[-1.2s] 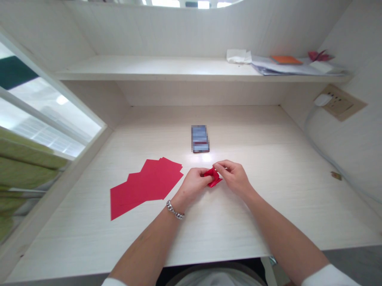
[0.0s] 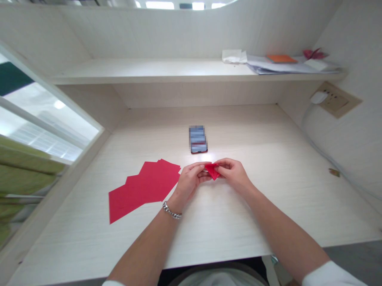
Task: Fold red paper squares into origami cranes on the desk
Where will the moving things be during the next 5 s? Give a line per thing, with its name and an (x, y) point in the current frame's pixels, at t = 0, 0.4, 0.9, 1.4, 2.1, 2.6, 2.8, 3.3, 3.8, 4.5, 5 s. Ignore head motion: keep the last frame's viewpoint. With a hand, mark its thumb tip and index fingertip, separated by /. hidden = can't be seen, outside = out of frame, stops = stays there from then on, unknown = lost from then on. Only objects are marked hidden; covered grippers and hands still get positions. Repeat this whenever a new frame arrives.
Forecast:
left hand: (207, 166)/(212, 164) (209, 167)/(213, 166) (210, 170)/(213, 167) (210, 171)/(214, 166) (211, 170)/(214, 166) (212, 171)/(215, 168) (211, 169)/(214, 168) (211, 170)/(214, 167) (213, 173)/(214, 170) (213, 173)/(214, 169) (211, 170)/(212, 169)

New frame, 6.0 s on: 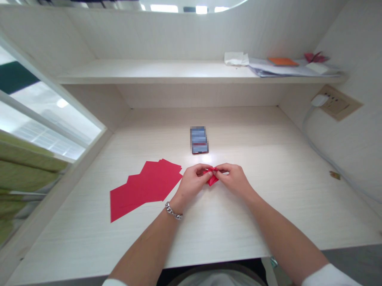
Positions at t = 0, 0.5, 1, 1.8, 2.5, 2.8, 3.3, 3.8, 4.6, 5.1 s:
folded red origami paper: (213, 176) (215, 177) (215, 179) (217, 182) (217, 185) (217, 184) (217, 185) (217, 185) (216, 185) (213, 172)
left hand: (214, 174)/(214, 169) (216, 175)/(215, 172) (217, 173)/(215, 174) (219, 177)/(216, 177) (220, 179)/(218, 180) (220, 179)/(218, 180) (219, 181)/(217, 181) (219, 181)/(218, 182) (219, 179)/(218, 179) (213, 171)/(212, 167)
right hand: (216, 173)/(212, 172) (215, 171)/(213, 169) (215, 172)/(213, 168) (216, 170)/(215, 168) (216, 172)/(216, 170) (217, 171)/(215, 170) (217, 173)/(216, 171) (217, 172)/(217, 172) (214, 173)/(214, 174) (213, 172)/(212, 163)

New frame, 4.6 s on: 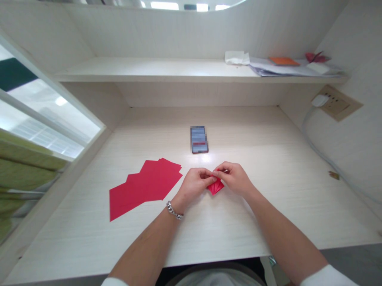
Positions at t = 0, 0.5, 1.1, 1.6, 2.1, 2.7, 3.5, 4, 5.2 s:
folded red origami paper: (215, 184) (213, 171) (213, 170) (212, 168) (213, 171) (213, 172) (215, 169) stops
left hand: (219, 178)/(218, 178) (213, 170)/(212, 166) (214, 173)/(213, 164) (218, 178)/(215, 163) (210, 169)/(212, 165) (214, 172)/(210, 162) (212, 172)/(209, 163) (208, 165)/(205, 159) (215, 172)/(212, 165)
right hand: (214, 173)/(214, 173) (213, 172)/(212, 162) (214, 171)/(213, 163) (215, 170)/(215, 163) (218, 168)/(214, 165) (214, 170)/(219, 165) (217, 168)/(217, 164) (218, 168)/(217, 166) (213, 171)/(213, 170)

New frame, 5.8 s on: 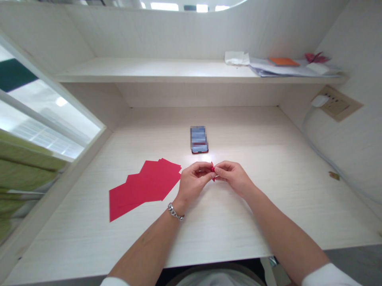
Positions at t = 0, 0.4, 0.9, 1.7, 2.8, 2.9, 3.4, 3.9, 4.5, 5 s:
folded red origami paper: (213, 171) (213, 170) (215, 166) (214, 170) (212, 176) (212, 180) (215, 179) (209, 174) stops
left hand: (216, 174)/(213, 166) (216, 175)/(213, 167) (212, 171)/(211, 164) (216, 170)/(218, 170) (213, 174)/(209, 161) (213, 175)/(212, 169) (207, 168)/(210, 165) (212, 172)/(212, 168) (209, 172)/(212, 165) (207, 171)/(209, 165)
right hand: (215, 170)/(214, 170) (214, 169)/(214, 172) (221, 165)/(218, 165) (220, 164)/(216, 161) (216, 170)/(214, 171) (216, 173)/(214, 175) (219, 172)/(218, 176) (215, 166)/(215, 168) (215, 172)/(209, 170) (214, 173)/(207, 170)

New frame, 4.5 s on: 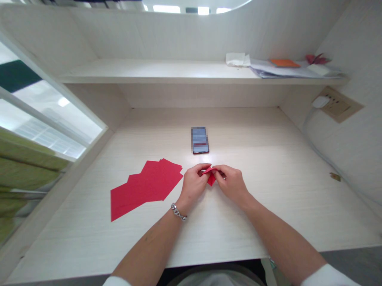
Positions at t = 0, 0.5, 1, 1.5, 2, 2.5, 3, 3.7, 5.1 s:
left hand: (210, 173)/(212, 166) (208, 172)/(210, 166) (211, 169)/(211, 166) (211, 171)/(212, 166) (214, 171)/(216, 167) (215, 171)/(214, 163) (216, 172)/(214, 162) (218, 176)/(214, 162) (215, 170)/(214, 164)

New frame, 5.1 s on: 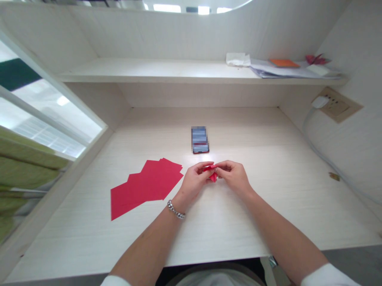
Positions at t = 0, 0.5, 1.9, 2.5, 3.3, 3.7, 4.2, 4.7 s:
left hand: (215, 170)/(214, 163) (214, 170)/(213, 164) (217, 175)/(217, 175) (215, 172)/(214, 167) (214, 172)/(213, 165) (216, 174)/(215, 162) (210, 167)/(212, 164) (215, 169)/(215, 167)

